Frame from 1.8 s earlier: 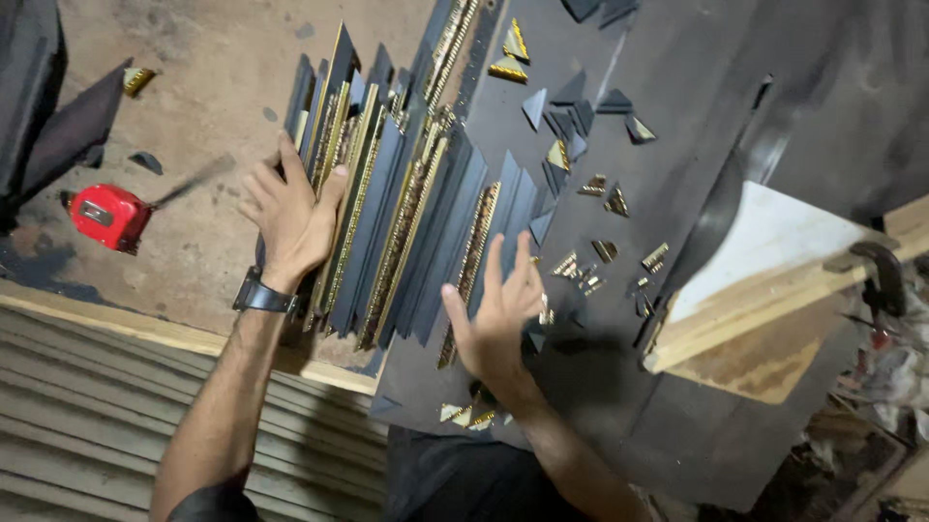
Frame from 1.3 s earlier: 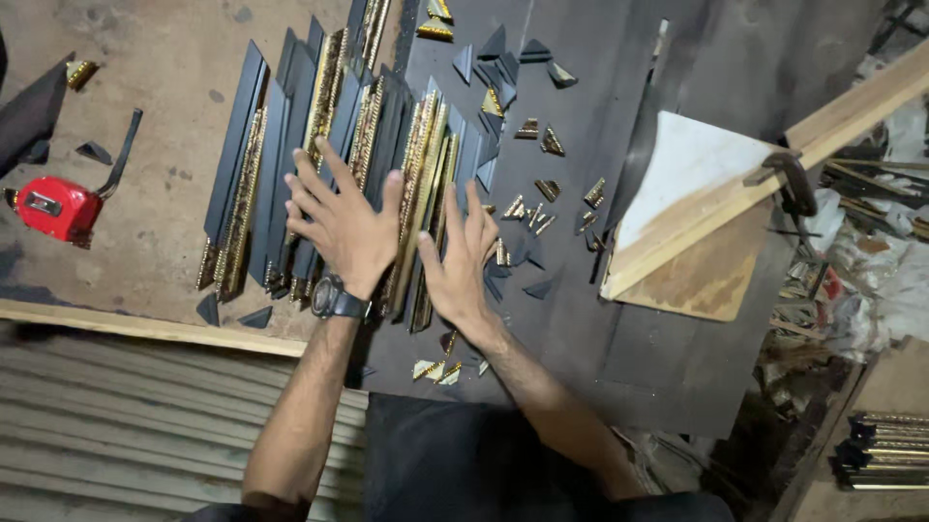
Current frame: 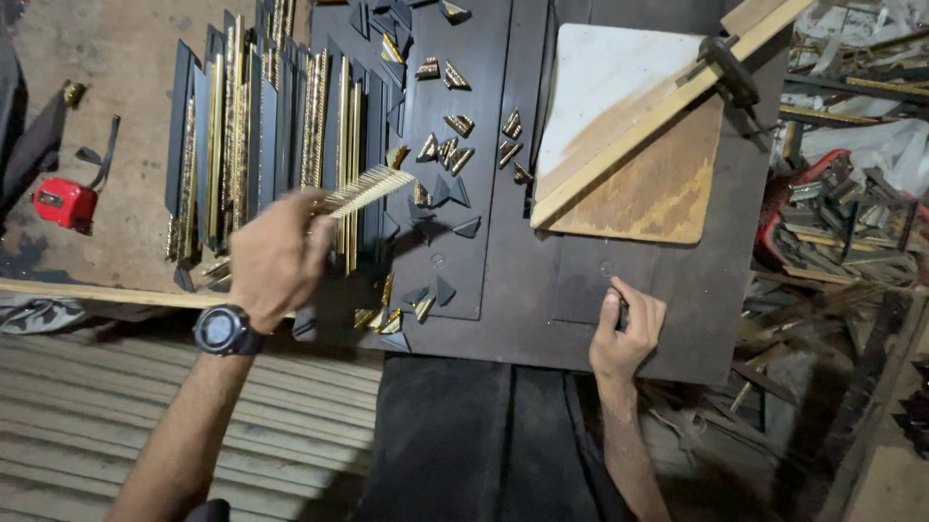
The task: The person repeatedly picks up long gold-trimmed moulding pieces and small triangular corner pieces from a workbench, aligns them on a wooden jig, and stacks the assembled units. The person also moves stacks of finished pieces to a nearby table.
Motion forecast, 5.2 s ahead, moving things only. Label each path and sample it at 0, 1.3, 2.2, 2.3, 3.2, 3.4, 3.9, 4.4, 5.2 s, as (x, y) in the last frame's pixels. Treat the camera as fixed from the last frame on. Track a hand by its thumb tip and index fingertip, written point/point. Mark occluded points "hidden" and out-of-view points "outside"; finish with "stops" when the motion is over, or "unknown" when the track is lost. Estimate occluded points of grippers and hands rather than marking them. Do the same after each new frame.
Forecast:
gold-trimmed moulding strip: (327, 207) hidden (366, 19) (399, 54) (377, 108) (365, 112) (381, 130) (384, 161) (384, 161)
right hand: (611, 293)/(615, 282) (603, 289)/(610, 281) (605, 290)/(613, 283) (604, 290)/(613, 283) (601, 289)/(608, 281) (604, 289)/(611, 280) (606, 288)/(613, 279) (550, 285)/(552, 278) (384, 306)/(386, 253)

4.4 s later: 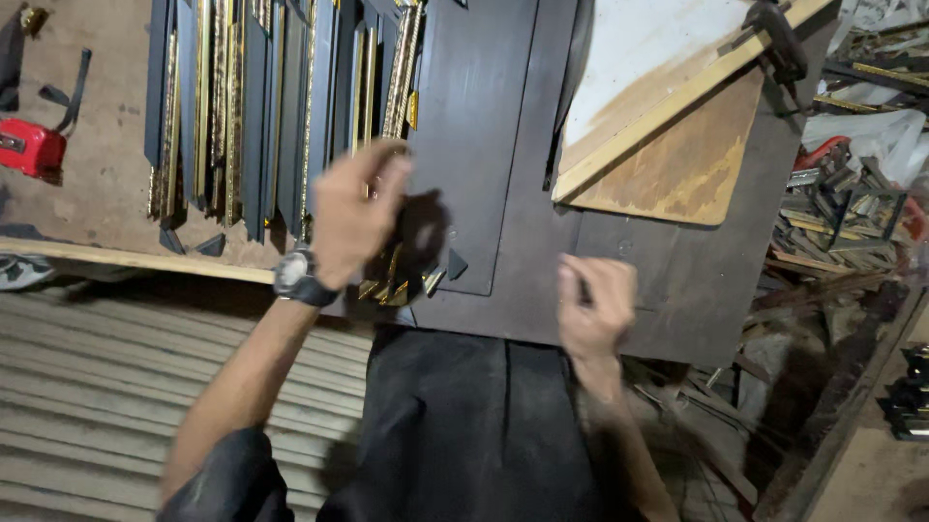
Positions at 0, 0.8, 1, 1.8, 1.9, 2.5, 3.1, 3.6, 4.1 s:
handful of triangular offcuts: (414, 283) (378, 299) (378, 302) (370, 306) (369, 305) (382, 299) (302, 332) (316, 321) (347, 314)
left hand: (397, 174)/(397, 158) (340, 276)/(373, 270) (339, 278)/(362, 278) (331, 278)/(368, 270) (335, 277)/(371, 268) (339, 288)/(308, 282) (278, 298)/(318, 298) (293, 304)/(311, 305) (336, 286)/(365, 289)
right hand: (560, 264)/(563, 257) (387, 279)/(391, 223) (384, 257)/(399, 209) (389, 265)/(400, 259) (380, 262)/(389, 250) (432, 302)/(414, 266) (343, 345)/(313, 308) (399, 330)/(366, 316) (361, 349)/(330, 329)

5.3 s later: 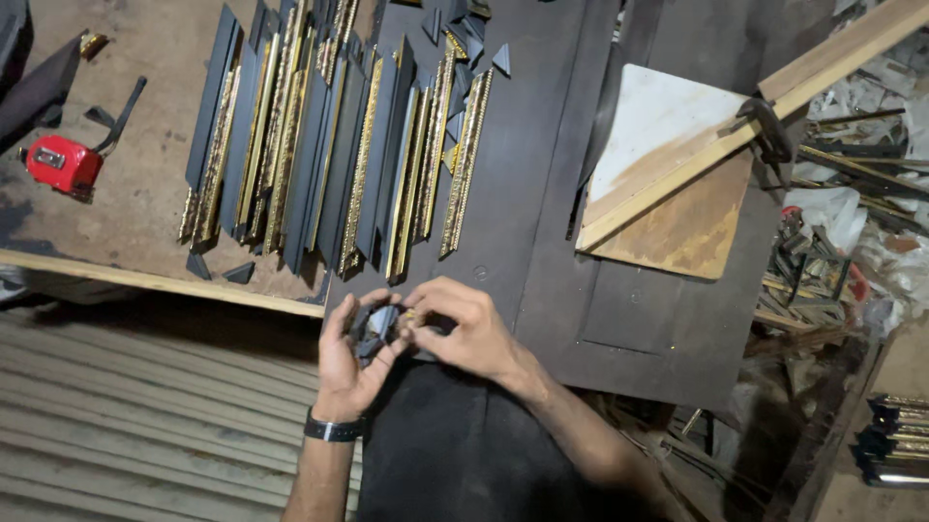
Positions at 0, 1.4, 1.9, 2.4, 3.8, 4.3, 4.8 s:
wooden mitre jig with clamp: (671, 174) (671, 174) (634, 193) (623, 208) (635, 186) (630, 184) (630, 174)
gold-trimmed moulding strip: (464, 162) (445, 120) (556, 215) (616, 205) (588, 285) stops
gold-trimmed moulding strip: hidden hidden hidden hidden (646, 175) (657, 151) (645, 155)
left hand: (348, 298)/(384, 294) (415, 175)/(405, 168) (495, 257)/(494, 239) (558, 250)/(551, 246) (536, 240)/(530, 225) (550, 224)/(541, 221) (405, 192)/(393, 179)
right hand: (408, 336)/(412, 319) (621, 267)/(625, 270) (585, 240)/(604, 211) (561, 281)/(566, 240) (585, 194)/(587, 187) (585, 220)/(579, 186) (600, 220)/(594, 194)

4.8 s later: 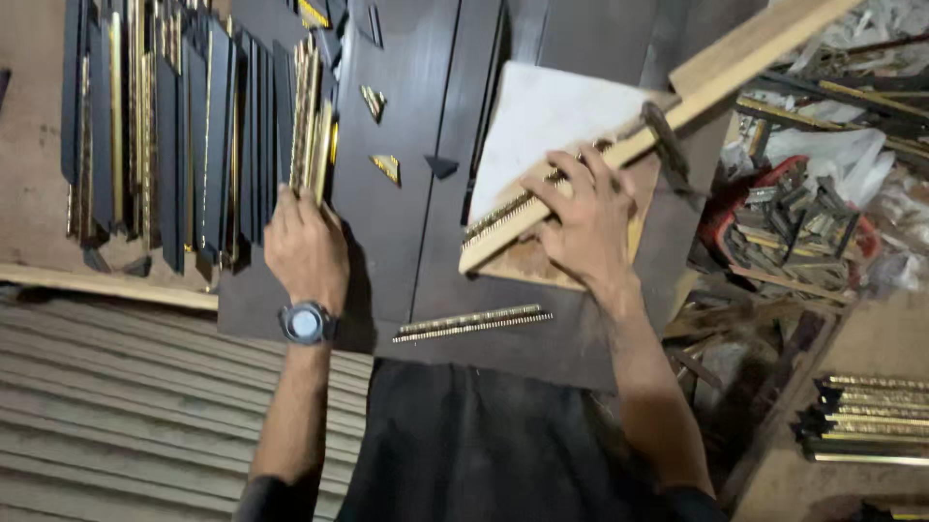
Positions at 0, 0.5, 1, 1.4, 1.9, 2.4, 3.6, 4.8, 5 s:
wooden mitre jig with clamp: (566, 177) (561, 179) (554, 197) (583, 138) (559, 184) (553, 192) (548, 192) (572, 160) (553, 188)
gold-trimmed moulding strip: (533, 194) (463, 379) stops
gold-trimmed moulding strip: (305, 128) (482, 252) (531, 203) (548, 153) (476, 315) (469, 337) stops
gold-trimmed moulding strip: hidden hidden hidden hidden (298, 202) (534, 217) (468, 359) stops
gold-trimmed moulding strip: hidden hidden hidden hidden hidden hidden hidden (542, 169) (520, 208)
left hand: (312, 212)/(296, 199) (441, 276)/(440, 250) (465, 259)/(455, 257) (322, 228)/(281, 205) (308, 239)/(303, 235) (441, 254)/(433, 247) (232, 222)/(226, 218) (314, 217)/(275, 204) (314, 219)/(295, 216)
right hand: (538, 229)/(526, 201) (479, 276)/(478, 259) (512, 265)/(518, 221) (548, 162)/(536, 146) (499, 305)/(484, 300) (501, 218)/(510, 197) (485, 327)/(487, 304) (545, 186)/(520, 163) (526, 244)/(518, 214)

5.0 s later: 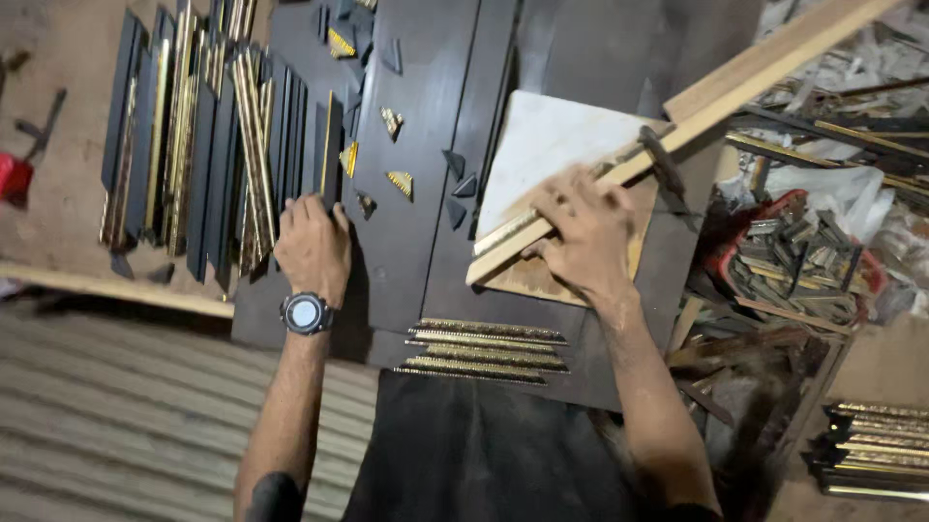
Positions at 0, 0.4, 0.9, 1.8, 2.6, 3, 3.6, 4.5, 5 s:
wooden mitre jig with clamp: (569, 197) (567, 197) (557, 194) (565, 197) (552, 207) (587, 174) (555, 198) (555, 200) (556, 189)
gold-trimmed moulding strip: (540, 213) (487, 308) (487, 308) (487, 308) hidden hidden hidden hidden hidden
gold-trimmed moulding strip: (330, 152) (418, 265) (534, 199) (491, 256) (483, 315) (483, 315) (483, 315) hidden hidden
gold-trimmed moulding strip: hidden hidden hidden (304, 155) (520, 225) (549, 185) (492, 269) (475, 313) (475, 313)
gold-trimmed moulding strip: hidden hidden hidden hidden hidden hidden (272, 158) (532, 213) (528, 199)
left hand: (334, 216)/(316, 212) (393, 256)/(366, 233) (470, 251)/(462, 248) (312, 205)/(281, 174) (452, 258)/(444, 249) (442, 229)/(431, 226) (264, 195)/(251, 177) (452, 254)/(444, 249) (295, 211)/(273, 197)
right hand: (541, 250)/(535, 221) (489, 306)/(484, 286) (512, 255)/(514, 218) (522, 256)/(517, 250) (515, 215)/(523, 202) (532, 224)/(536, 179) (519, 249)/(508, 235) (513, 254)/(509, 209) (536, 236)/(523, 204)

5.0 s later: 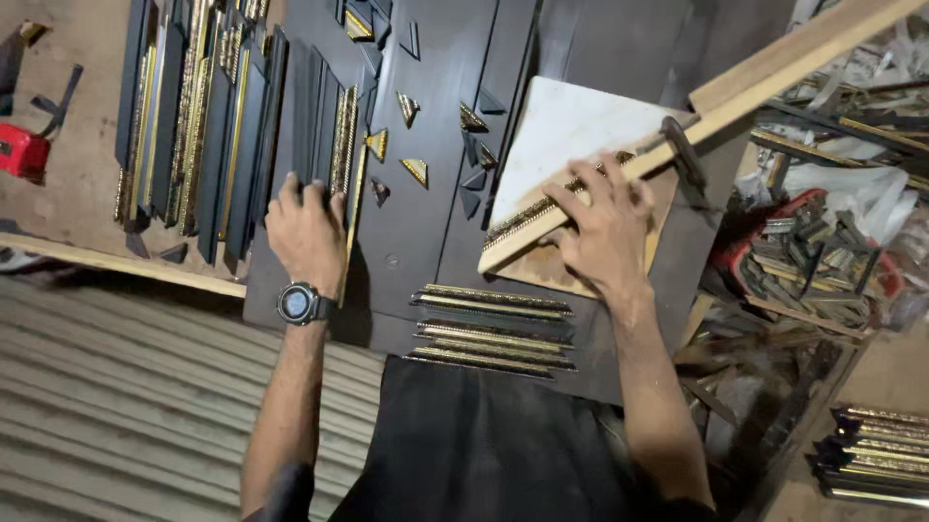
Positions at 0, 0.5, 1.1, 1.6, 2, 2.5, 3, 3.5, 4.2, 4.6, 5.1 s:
wooden mitre jig with clamp: (584, 188) (586, 183) (564, 190) (579, 178) (584, 182) (584, 205) (617, 112) (581, 177) (579, 187) (612, 124) (580, 179)
gold-trimmed moulding strip: (556, 197) (493, 295) (493, 295) (493, 295) hidden hidden hidden hidden hidden hidden hidden
gold-trimmed moulding strip: (343, 152) (440, 183) (537, 201) (554, 188) (485, 297) (504, 313) (504, 313) hidden hidden hidden hidden
gold-trimmed moulding strip: hidden hidden hidden (314, 137) (356, 247) (551, 214) (574, 124) (482, 273) (511, 304) (511, 304) hidden
gold-trimmed moulding strip: hidden hidden hidden hidden hidden hidden (336, 167) (252, 147) (555, 196) (575, 133) (487, 273)
gold-trimmed moulding strip: hidden hidden hidden hidden hidden hidden hidden (335, 168) (335, 168) (349, 179) (356, 167)
left hand: (333, 213)/(312, 199) (385, 244)/(393, 221) (467, 241)/(459, 239) (312, 205)/(288, 200) (371, 257)/(355, 241) (479, 255)/(472, 246) (357, 213)/(335, 195) (298, 212)/(271, 203) (485, 247)/(474, 246) (350, 212)/(329, 197) (342, 225)/(329, 219)
right hand: (564, 235)/(550, 204) (500, 287)/(501, 259) (525, 242)/(518, 204) (565, 230)/(551, 194) (507, 303)/(504, 283) (543, 228)/(552, 198) (582, 138)/(567, 125) (516, 270)/(513, 265) (536, 249)/(539, 211) (560, 154)/(554, 142) (531, 273)/(516, 262)

